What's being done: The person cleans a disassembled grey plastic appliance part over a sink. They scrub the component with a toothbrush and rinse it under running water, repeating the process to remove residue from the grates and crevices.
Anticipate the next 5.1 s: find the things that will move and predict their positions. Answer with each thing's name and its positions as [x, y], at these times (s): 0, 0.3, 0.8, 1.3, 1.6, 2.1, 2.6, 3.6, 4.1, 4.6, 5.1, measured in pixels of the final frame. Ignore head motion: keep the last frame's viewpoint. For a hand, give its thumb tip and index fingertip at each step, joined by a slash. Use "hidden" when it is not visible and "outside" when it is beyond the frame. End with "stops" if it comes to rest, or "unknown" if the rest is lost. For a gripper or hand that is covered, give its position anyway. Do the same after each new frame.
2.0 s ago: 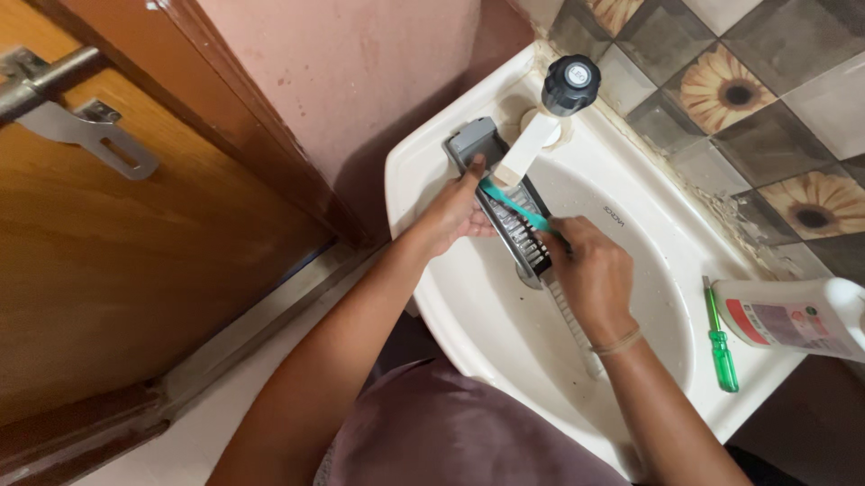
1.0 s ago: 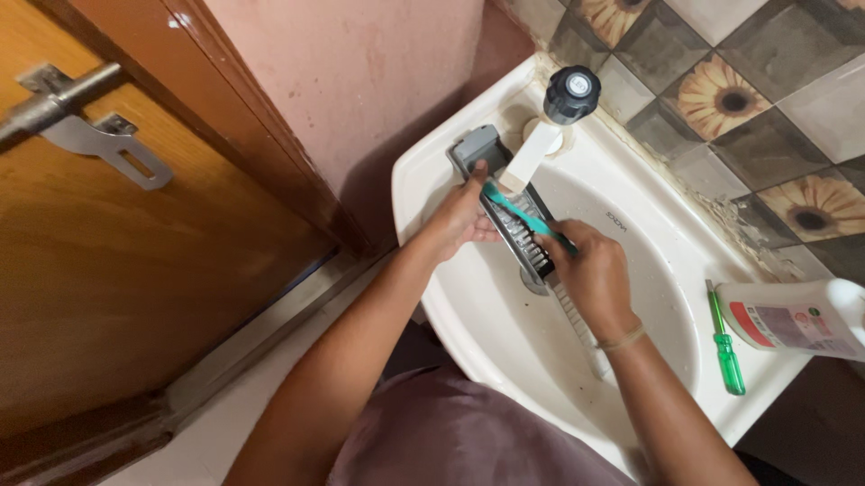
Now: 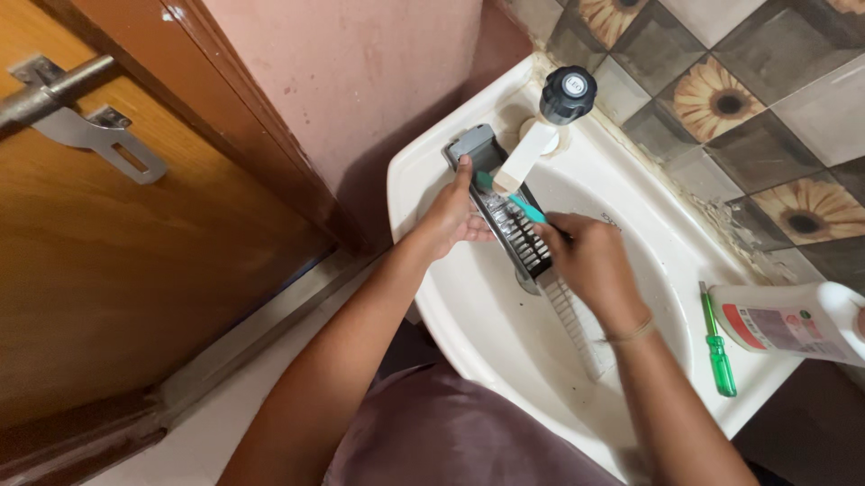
teal toothbrush: [528, 211] [531, 219] [532, 216] [528, 218] [531, 231] [534, 224] [562, 221] [543, 222] [540, 215] [544, 235] [541, 249]
left hand: [465, 158]/[496, 189] [465, 157]/[497, 190] [467, 159]/[495, 189] [468, 161]/[497, 193] [468, 161]/[477, 175] stops
right hand: [538, 228]/[542, 220] [543, 234]/[546, 225] [546, 232]/[549, 222] [535, 233]/[539, 224] [540, 247]/[547, 236] [542, 237]/[546, 225] [568, 237]/[575, 225] [553, 238]/[556, 229] [542, 229]/[548, 236] [552, 257]/[556, 261] [548, 263]/[552, 253]

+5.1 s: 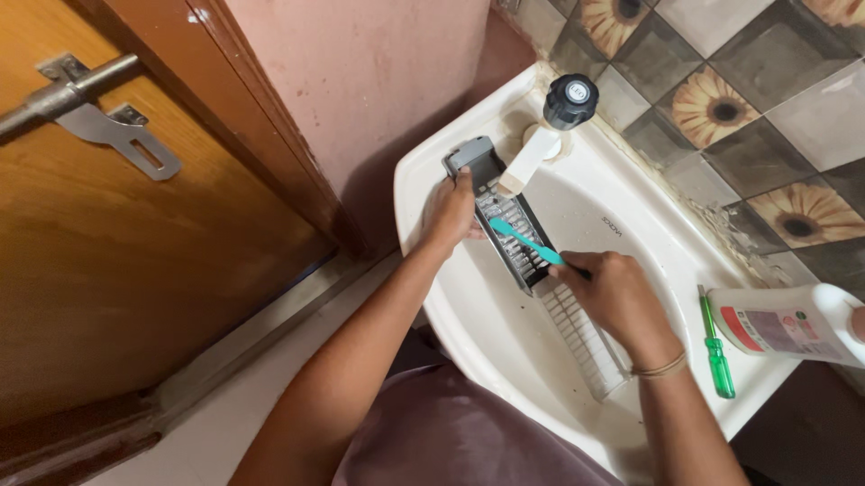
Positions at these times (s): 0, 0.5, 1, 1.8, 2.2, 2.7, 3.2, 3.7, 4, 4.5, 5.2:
grey plastic lint filter with hinged cover: [523, 254] [522, 252] [529, 255] [511, 224] [507, 229] [486, 234] [499, 233] [498, 234] [500, 236] [503, 231] [508, 242]
teal toothbrush: [545, 252] [561, 257] [578, 247] [561, 241] [548, 237] [537, 256] [543, 238] [527, 256] [525, 243] stops
left hand: [465, 168]/[476, 186] [467, 169]/[479, 186] [467, 170]/[479, 187] [447, 146]/[465, 158] [452, 149]/[467, 160] [482, 180]/[484, 174] [485, 176]/[484, 170] [484, 176]/[485, 170] [487, 178]/[487, 173] [488, 173]/[489, 167] [500, 178]/[504, 179]
right hand: [551, 266]/[556, 256] [570, 276]/[573, 265] [581, 267]/[590, 260] [564, 254]/[568, 246] [549, 249]/[555, 249] [545, 266]/[548, 259] [545, 255]/[550, 246] [537, 273]/[539, 263] [533, 265]/[538, 251] [530, 267]/[535, 255] [528, 268]/[539, 258]

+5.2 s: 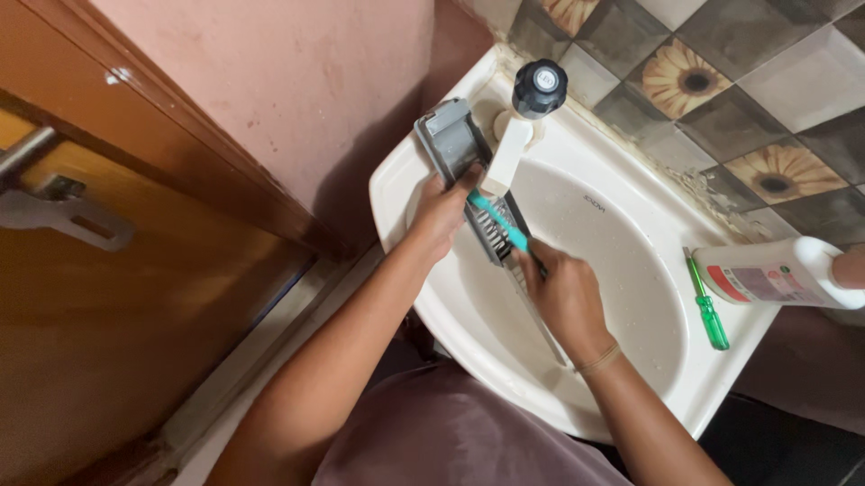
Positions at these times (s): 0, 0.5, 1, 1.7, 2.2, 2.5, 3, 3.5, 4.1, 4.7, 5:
grey plastic lint filter with hinged cover: [497, 229] [492, 213] [489, 201] [490, 205] [489, 207] [489, 204] [487, 200] [479, 197] [477, 196] [468, 186] [478, 195]
teal toothbrush: [514, 235] [552, 237] [542, 235] [541, 237] [570, 236] [558, 238] [542, 237] [525, 245] [563, 229] [530, 231] [536, 229]
left hand: [479, 167]/[483, 167] [475, 159]/[477, 160] [472, 154]/[478, 158] [466, 153]/[471, 157] [469, 154]/[474, 156] [472, 154]/[476, 152] [480, 156]/[482, 156] [474, 153]/[474, 149] [472, 155]/[472, 146] [449, 143]/[448, 135] [463, 150]/[463, 145]
right hand: [522, 256]/[531, 244] [557, 255]/[564, 238] [552, 249]/[558, 239] [553, 253]/[563, 247] [579, 249]/[589, 239] [566, 250]/[574, 244] [555, 250]/[562, 245] [537, 254]/[542, 263] [580, 241]/[581, 239] [541, 243]/[551, 252] [549, 242]/[552, 231]

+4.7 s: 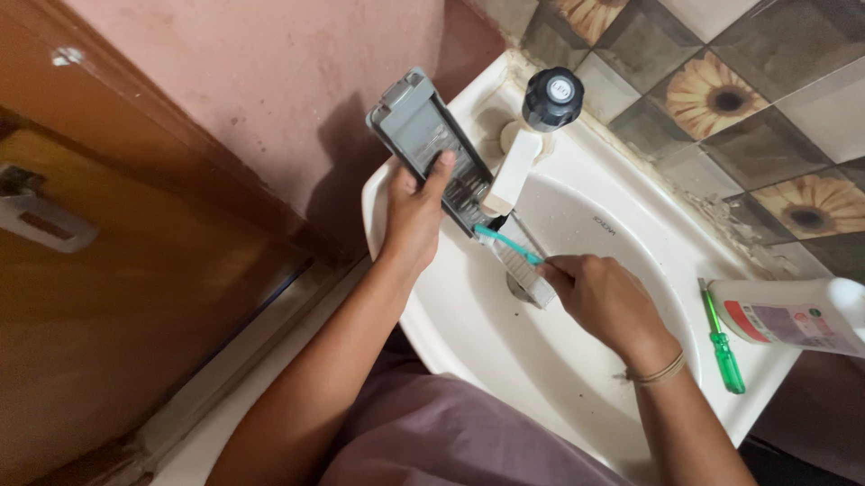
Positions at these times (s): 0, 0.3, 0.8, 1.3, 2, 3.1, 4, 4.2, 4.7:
grey plastic lint filter with hinged cover: [468, 203] [477, 213] [479, 217] [478, 216] [475, 218] [472, 211] [448, 197] stops
teal toothbrush: [530, 257] [537, 255] [544, 248] [534, 254] [521, 267] [525, 254] [520, 249] [535, 261] [553, 268]
left hand: [450, 155]/[450, 146] [465, 164]/[465, 157] [479, 176]/[477, 171] [476, 173]/[473, 167] [474, 172]/[471, 163] [476, 175]/[473, 168] [437, 154]/[433, 153] [434, 152]/[426, 154] [430, 149]/[421, 154]
right hand: [540, 271]/[551, 280] [549, 270]/[554, 258] [558, 262]/[565, 250] [543, 268]/[547, 268] [530, 286]/[534, 278] [539, 272]/[542, 270] [527, 263]/[532, 263] [544, 275]/[549, 268] [560, 278]/[563, 272]

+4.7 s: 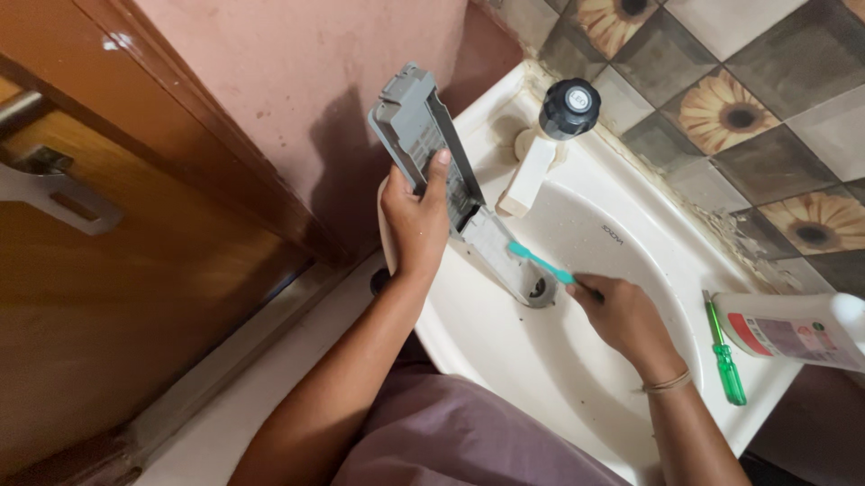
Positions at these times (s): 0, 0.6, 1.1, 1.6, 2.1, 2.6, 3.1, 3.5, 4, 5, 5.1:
teal toothbrush: [561, 275] [539, 253] [549, 267] [564, 284] [569, 302] [570, 291] [537, 272] [570, 292] [576, 292] [543, 294] [538, 280]
right hand: [567, 286]/[570, 280] [548, 269]/[552, 259] [556, 281]/[560, 274] [570, 298]/[572, 295] [580, 315]/[583, 311] [581, 307]/[585, 308] [544, 290]/[545, 292] [582, 309]/[583, 304] [585, 307]/[591, 304] [561, 306]/[564, 319] [556, 289]/[558, 300]

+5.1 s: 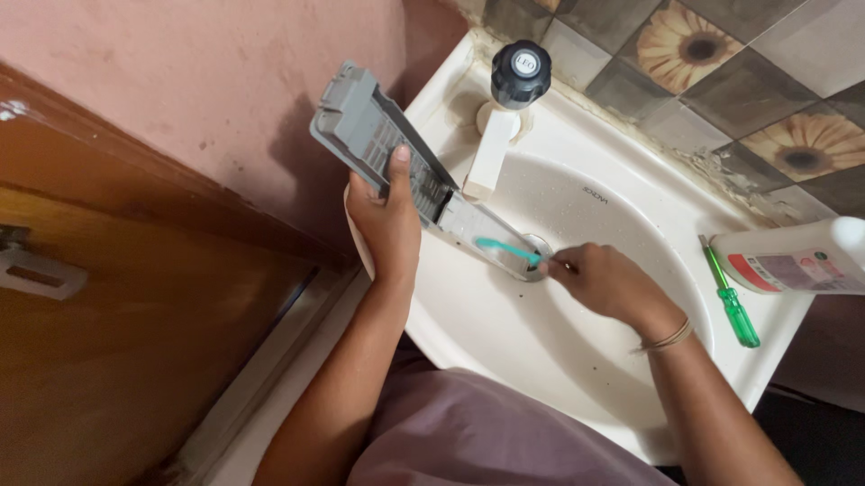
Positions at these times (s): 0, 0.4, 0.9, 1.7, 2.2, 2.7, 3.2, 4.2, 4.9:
teal toothbrush: [528, 257] [548, 262] [539, 259] [549, 243] [523, 208] [535, 231] [528, 242] [510, 249] [557, 258]
right hand: [547, 264]/[552, 273] [556, 269]/[560, 267] [555, 272]/[559, 268] [562, 240]/[569, 276] [538, 208]/[541, 240] [544, 247]/[560, 252] [543, 260]/[551, 256] [521, 261]/[529, 270] [566, 264]/[577, 274]

